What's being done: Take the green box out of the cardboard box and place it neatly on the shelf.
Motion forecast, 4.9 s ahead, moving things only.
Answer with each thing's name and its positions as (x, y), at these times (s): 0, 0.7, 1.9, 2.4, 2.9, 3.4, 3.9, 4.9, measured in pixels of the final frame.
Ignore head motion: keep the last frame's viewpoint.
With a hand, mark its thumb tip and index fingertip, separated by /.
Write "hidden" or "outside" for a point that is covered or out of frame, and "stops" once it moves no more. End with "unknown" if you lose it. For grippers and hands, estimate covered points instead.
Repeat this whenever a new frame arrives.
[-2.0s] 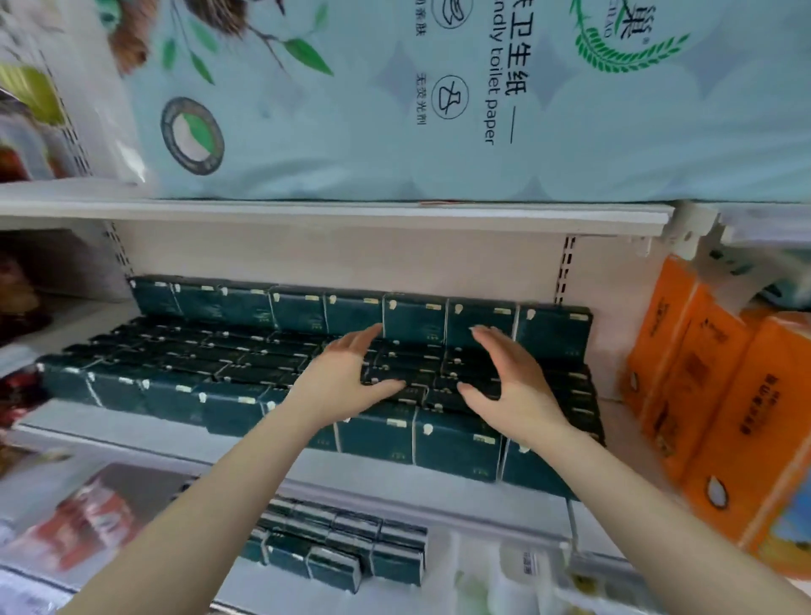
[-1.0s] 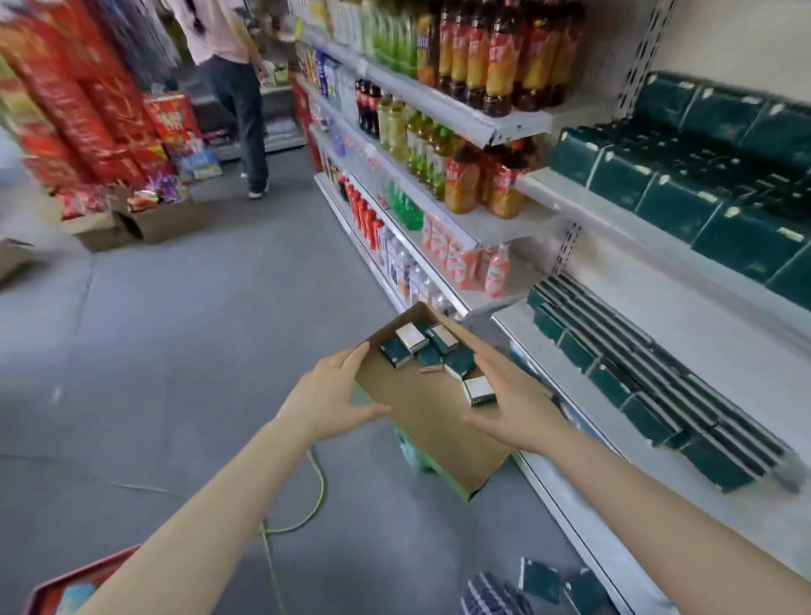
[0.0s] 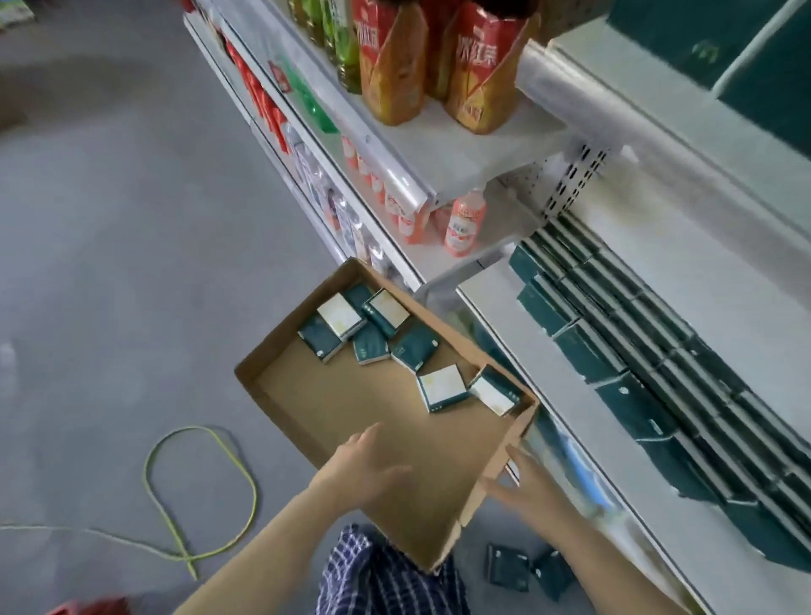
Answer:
green tissue pack with white back: (442, 388) (441, 383) (419, 327) (792, 68) outside outside outside outside
left hand: (413, 460)/(379, 415) (429, 380)/(407, 380) (351, 232)/(371, 277) (677, 40)/(686, 13) outside outside outside (397, 154)/(389, 143)
right hand: (477, 474)/(489, 449) (445, 387)/(456, 382) (434, 358)/(436, 340) (793, 153)/(769, 165) outside outside outside (433, 266)/(442, 174)

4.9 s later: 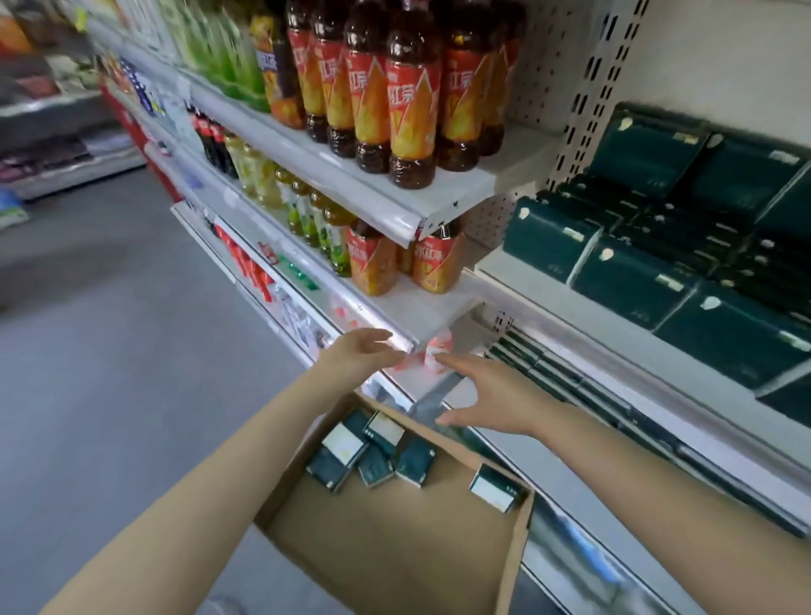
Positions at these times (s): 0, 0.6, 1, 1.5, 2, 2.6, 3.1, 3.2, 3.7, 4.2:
green tissue pack with white back: (416, 460) (416, 460) (416, 460) (415, 459) (419, 469) (394, 421) (442, 360) (485, 342) (723, 216) (782, 177)
left hand: (404, 350)/(393, 335) (376, 489)/(360, 479) (396, 494)/(386, 488) (408, 469)/(399, 467) (400, 469)/(386, 469) (382, 415)/(381, 412) (409, 348)/(410, 341) (442, 328)/(440, 320) (673, 201)/(645, 197) (689, 166)/(648, 143)
right hand: (438, 413)/(431, 352) (418, 488)/(430, 476) (434, 499)/(438, 501) (417, 474)/(420, 479) (424, 483)/(427, 477) (415, 427)/(417, 414) (476, 367)/(475, 361) (520, 351)/(519, 341) (760, 240)/(764, 218) (790, 206)/(807, 209)

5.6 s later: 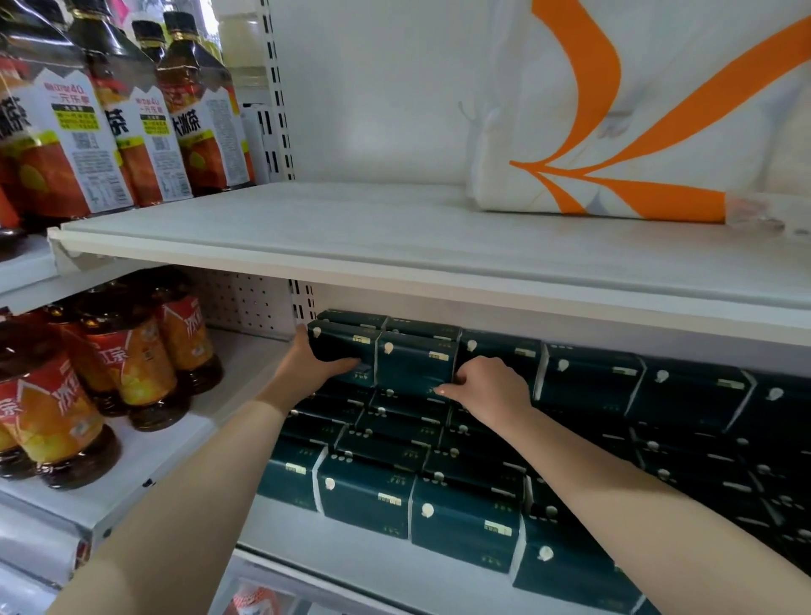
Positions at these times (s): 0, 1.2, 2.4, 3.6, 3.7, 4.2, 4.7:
left hand: (358, 363)/(313, 329) outside outside outside outside outside outside
right hand: (435, 384)/(467, 400) outside outside outside outside outside outside

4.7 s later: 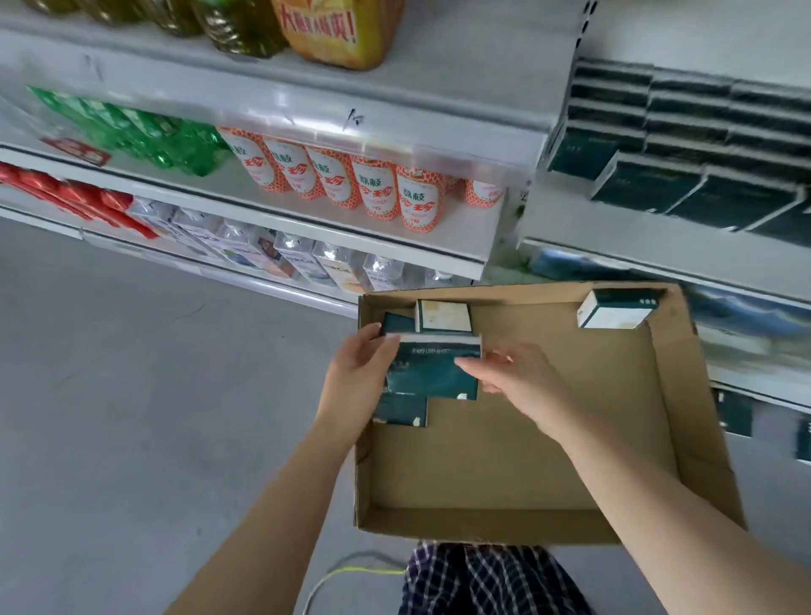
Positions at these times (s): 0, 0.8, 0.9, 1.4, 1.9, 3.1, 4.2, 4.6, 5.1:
green tissue pack with white back: (431, 366) outside outside hidden hidden hidden hidden hidden hidden
left hand: (394, 338)/(385, 326) outside/(768, 383) outside unknown
right hand: (459, 360)/(461, 362) outside/(757, 498) outside unknown

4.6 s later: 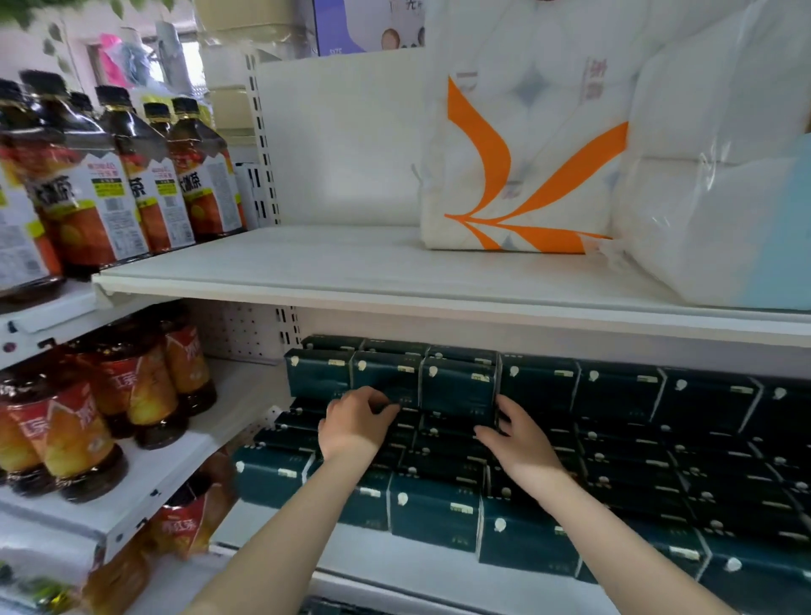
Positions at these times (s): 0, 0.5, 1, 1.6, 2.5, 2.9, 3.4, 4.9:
left hand: (395, 399)/(385, 398) (277, 496)/(267, 468) outside outside outside outside outside outside
right hand: (474, 426)/(482, 394) (356, 539)/(376, 464) outside outside outside outside outside outside

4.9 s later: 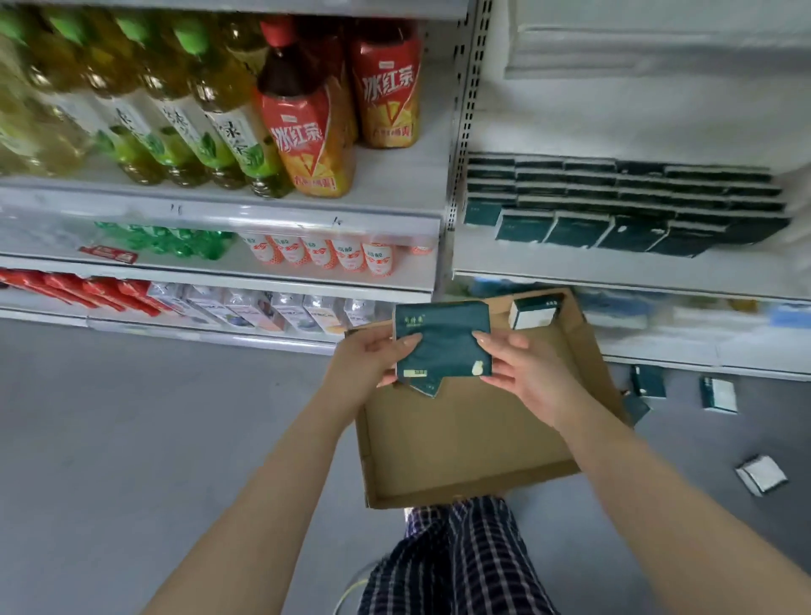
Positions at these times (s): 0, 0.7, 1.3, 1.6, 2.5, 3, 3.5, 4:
green tissue pack with white back: (442, 340) (616, 368) outside outside outside outside outside outside
left hand: (418, 343)/(419, 338) (637, 386)/(586, 345) outside outside outside outside outside outside
right hand: (476, 339)/(471, 336) (748, 403)/(716, 384) outside outside outside outside outside outside

